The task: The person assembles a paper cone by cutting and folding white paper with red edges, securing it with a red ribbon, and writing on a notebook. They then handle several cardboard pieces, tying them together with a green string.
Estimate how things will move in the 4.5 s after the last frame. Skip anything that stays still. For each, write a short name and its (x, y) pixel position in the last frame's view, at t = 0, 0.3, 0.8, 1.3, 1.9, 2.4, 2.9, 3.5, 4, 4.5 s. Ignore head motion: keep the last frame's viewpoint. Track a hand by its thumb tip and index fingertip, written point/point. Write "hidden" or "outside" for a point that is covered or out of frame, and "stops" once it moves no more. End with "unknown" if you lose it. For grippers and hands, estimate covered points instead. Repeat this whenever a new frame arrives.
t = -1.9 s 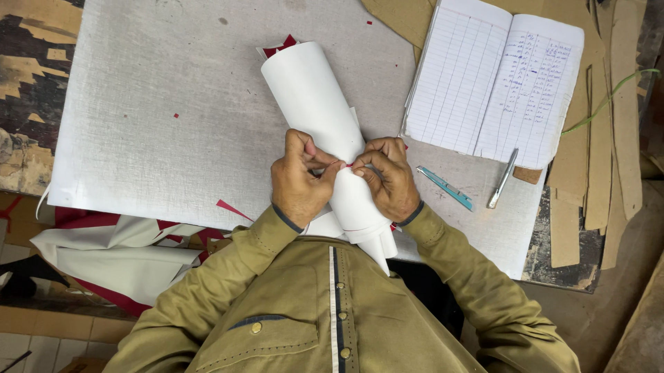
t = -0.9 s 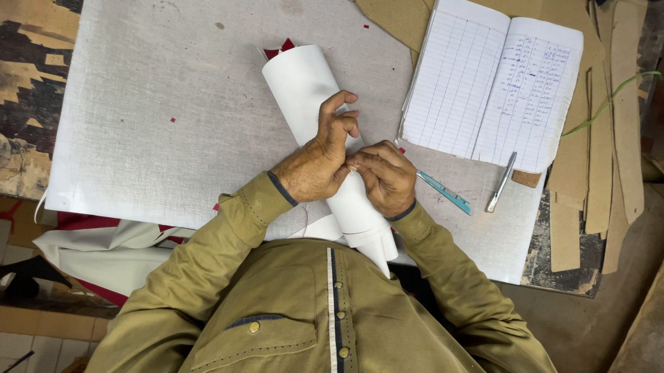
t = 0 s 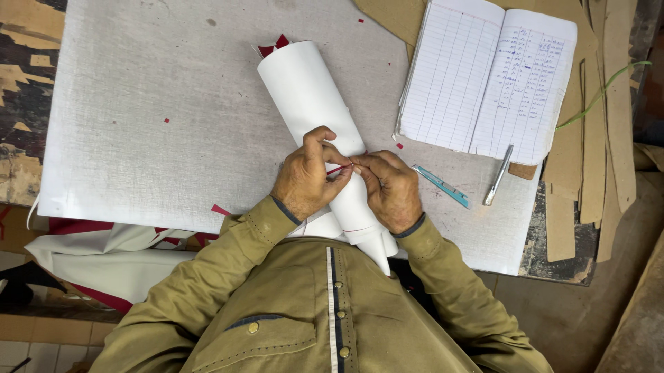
white roll tied with red ribbon: (326, 143) (329, 147) (331, 145) (329, 145) (327, 145) (329, 147) (330, 149) (299, 133) (306, 136) (305, 137)
left hand: (350, 169)/(330, 137) (353, 169)/(332, 142) (349, 173)/(351, 166) (340, 170)/(351, 160) (341, 167)/(346, 160) (336, 183)/(346, 164) (311, 168)/(292, 145) (241, 106)/(308, 89) (267, 91)/(312, 92) (269, 84)/(312, 88)
right hand: (356, 166)/(355, 158) (362, 166)/(358, 160) (359, 163)/(353, 166) (358, 165)/(350, 165) (358, 160)/(355, 155) (362, 166)/(357, 156) (356, 189)/(364, 159) (334, 182)/(346, 148) (323, 143)/(332, 125) (317, 127)/(325, 131)

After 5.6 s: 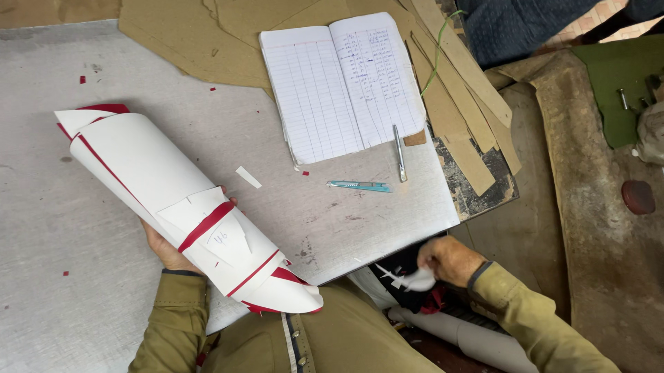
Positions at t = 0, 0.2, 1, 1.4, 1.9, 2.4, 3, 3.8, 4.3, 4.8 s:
white roll tied with red ribbon: (187, 207) (189, 207) (177, 204) (146, 223) (141, 217) (131, 216) stops
notebook with blue floral cover: (344, 88) (344, 88) (343, 87) (347, 83) (334, 82) (290, 148) stops
silver pen: (399, 152) (399, 152) (432, 76) (442, 101) (389, 133) (365, 180) (413, 119) (354, 141) (332, 148) (353, 136)
left hand: (141, 212)/(184, 178) (137, 211)/(167, 180) (124, 234)/(147, 183) (100, 233)/(126, 183) (91, 227)/(125, 167) (79, 233)/(129, 178) (82, 234)/(134, 180) (82, 237)/(133, 186) (81, 237)/(132, 189) (81, 233)/(128, 181)
right hand: (425, 264)/(415, 257) (408, 223)/(409, 213) (402, 90)/(415, 82) (409, 108)/(419, 97) (356, 137)/(363, 134) (342, 195)/(346, 184) (417, 118)/(444, 93) (362, 140)/(362, 109) (351, 147)/(352, 110) (340, 133)/(340, 130)

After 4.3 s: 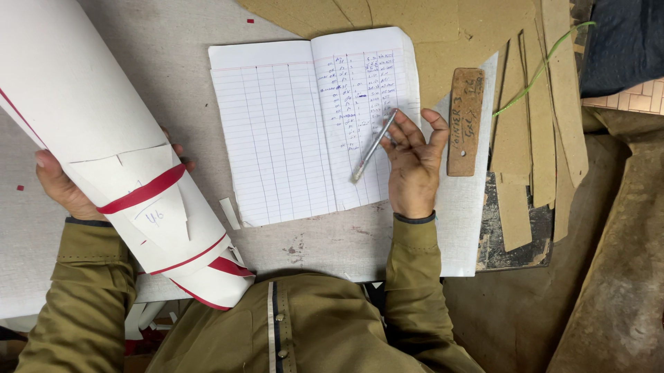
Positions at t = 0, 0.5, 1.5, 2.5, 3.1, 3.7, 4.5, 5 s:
white roll tied with red ribbon: (114, 157) (111, 152) (113, 150) (114, 150) (114, 150) (131, 146) (165, 138) outside
notebook with blue floral cover: (319, 125) (319, 125) (319, 125) (319, 125) (319, 125) (319, 125) (272, 135) (249, 136)
silver pen: (375, 145) (406, 141) (391, 133) (374, 149) (376, 147) (314, 137) hidden hidden
left hand: (40, 158)/(127, 111) (42, 154)/(126, 100) (43, 149)/(124, 96) (45, 149)/(126, 98) (47, 149)/(126, 97) (64, 135)/(120, 103) (103, 120)/(166, 103) outside
right hand: (395, 149)/(415, 106) (390, 129)/(392, 126) (365, 123)/(369, 124) (351, 133)/(354, 134) (351, 132)/(354, 133) (309, 167)/(330, 116) (397, 135)/(396, 120) (298, 156)/(340, 132)

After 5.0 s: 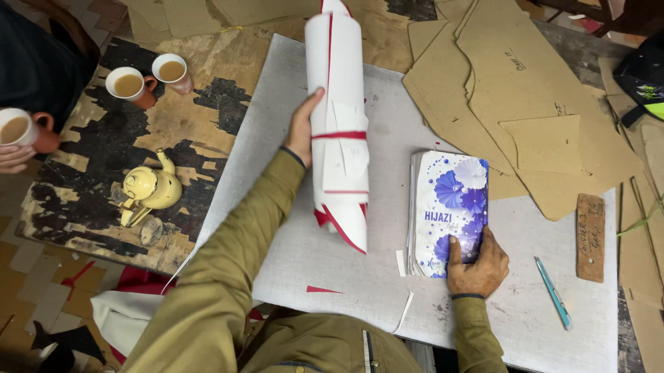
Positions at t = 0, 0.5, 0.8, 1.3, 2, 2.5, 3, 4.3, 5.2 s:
white roll tied with red ribbon: (338, 122) (322, 90) (325, 95) stops
notebook with blue floral cover: (449, 213) (449, 219) (450, 221) outside outside stops
green string: (643, 216) (643, 216) (643, 216) (643, 216) (643, 216) outside (377, 205) (422, 302) (398, 277)
left hand: (322, 90)/(340, 94) (323, 64)/(312, 74) (336, 156)/(289, 114) (325, 178)/(282, 155) (393, 281)/(383, 242) (395, 279)/(382, 242) (409, 255)/(412, 236) (446, 279)/(452, 250) (377, 234)/(383, 232)
right hand: (449, 238)/(485, 227) (454, 243)/(498, 235) (455, 251)/(477, 245) (661, 315)/outside (590, 164)/(614, 158) (653, 200)/outside (445, 252)/(440, 245) (458, 260)/(454, 256) (566, 158)/(635, 144)

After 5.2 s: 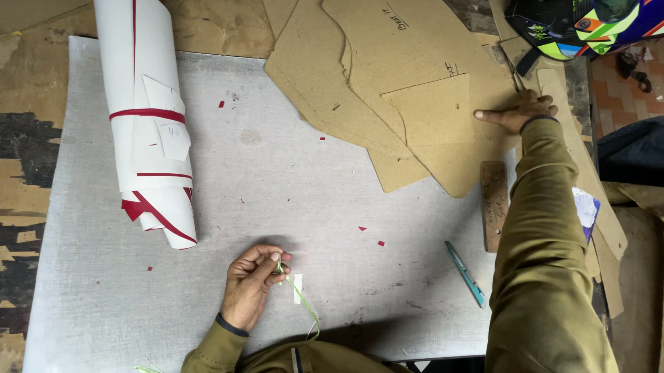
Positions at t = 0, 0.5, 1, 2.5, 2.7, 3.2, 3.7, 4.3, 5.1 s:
white roll tied with red ribbon: (147, 114) (147, 114) (147, 114) (147, 114) (150, 115) (68, 117) (77, 134) stops
green string: (303, 300) (313, 312) (321, 335) (262, 371) (278, 365) (316, 294) (293, 312) (320, 339) (319, 334)
large cardboard pattern marked twice: (415, 57) (511, 50) (489, 230) (282, 221) (269, 205) stops
small cardboard pattern: (432, 111) (432, 111) (432, 111) (432, 111) (432, 111) (432, 111) (432, 111) (447, 119) (333, 215)
left hand: (275, 255)/(282, 251) (278, 275)/(287, 271) (290, 297)/(298, 292) (149, 247)/(102, 249) (183, 178)/(106, 163) (62, 175)/(39, 168) (269, 300)/(262, 264) (294, 289)/(305, 279) (294, 272)/(299, 264)
right hand: (468, 117)/(532, 88) (591, 69)/(631, 34) outside (321, 297)/(326, 294) (320, 297)/(324, 294) (324, 286)/(328, 283) (304, 303)/(309, 300) (435, 117)/(512, 100) (361, 243)/(357, 233)

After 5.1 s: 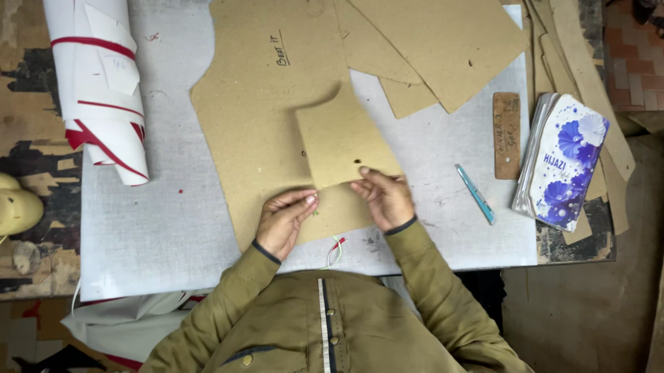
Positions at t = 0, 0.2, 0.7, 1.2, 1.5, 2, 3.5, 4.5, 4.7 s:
green string: (334, 253) (332, 257) (329, 261) (331, 258) (332, 259) (331, 249) (310, 265) (327, 244) (324, 251)
small cardboard pattern: (342, 140) (299, 162) (298, 168) (310, 172) (304, 174) (308, 183) hidden hidden hidden
large cardboard pattern marked once: (441, 41) (441, 41) (441, 41) (441, 41) (441, 41) (441, 41) (276, 125) stops
left hand: (307, 202)/(311, 194) (304, 199)/(301, 187) (310, 201)/(308, 186) (314, 205)/(306, 183) (297, 201)/(296, 182) (320, 209)/(320, 187) (298, 220)/(291, 201) (322, 215)/(325, 210) (319, 211)/(322, 204)
right hand: (369, 170)/(365, 161) (331, 193)/(334, 178) (331, 203)/(331, 183) (325, 205)/(324, 196) (321, 202)/(325, 199) (346, 165)/(363, 139) (312, 241)/(304, 214) (438, 25)/outside (463, 33)/outside

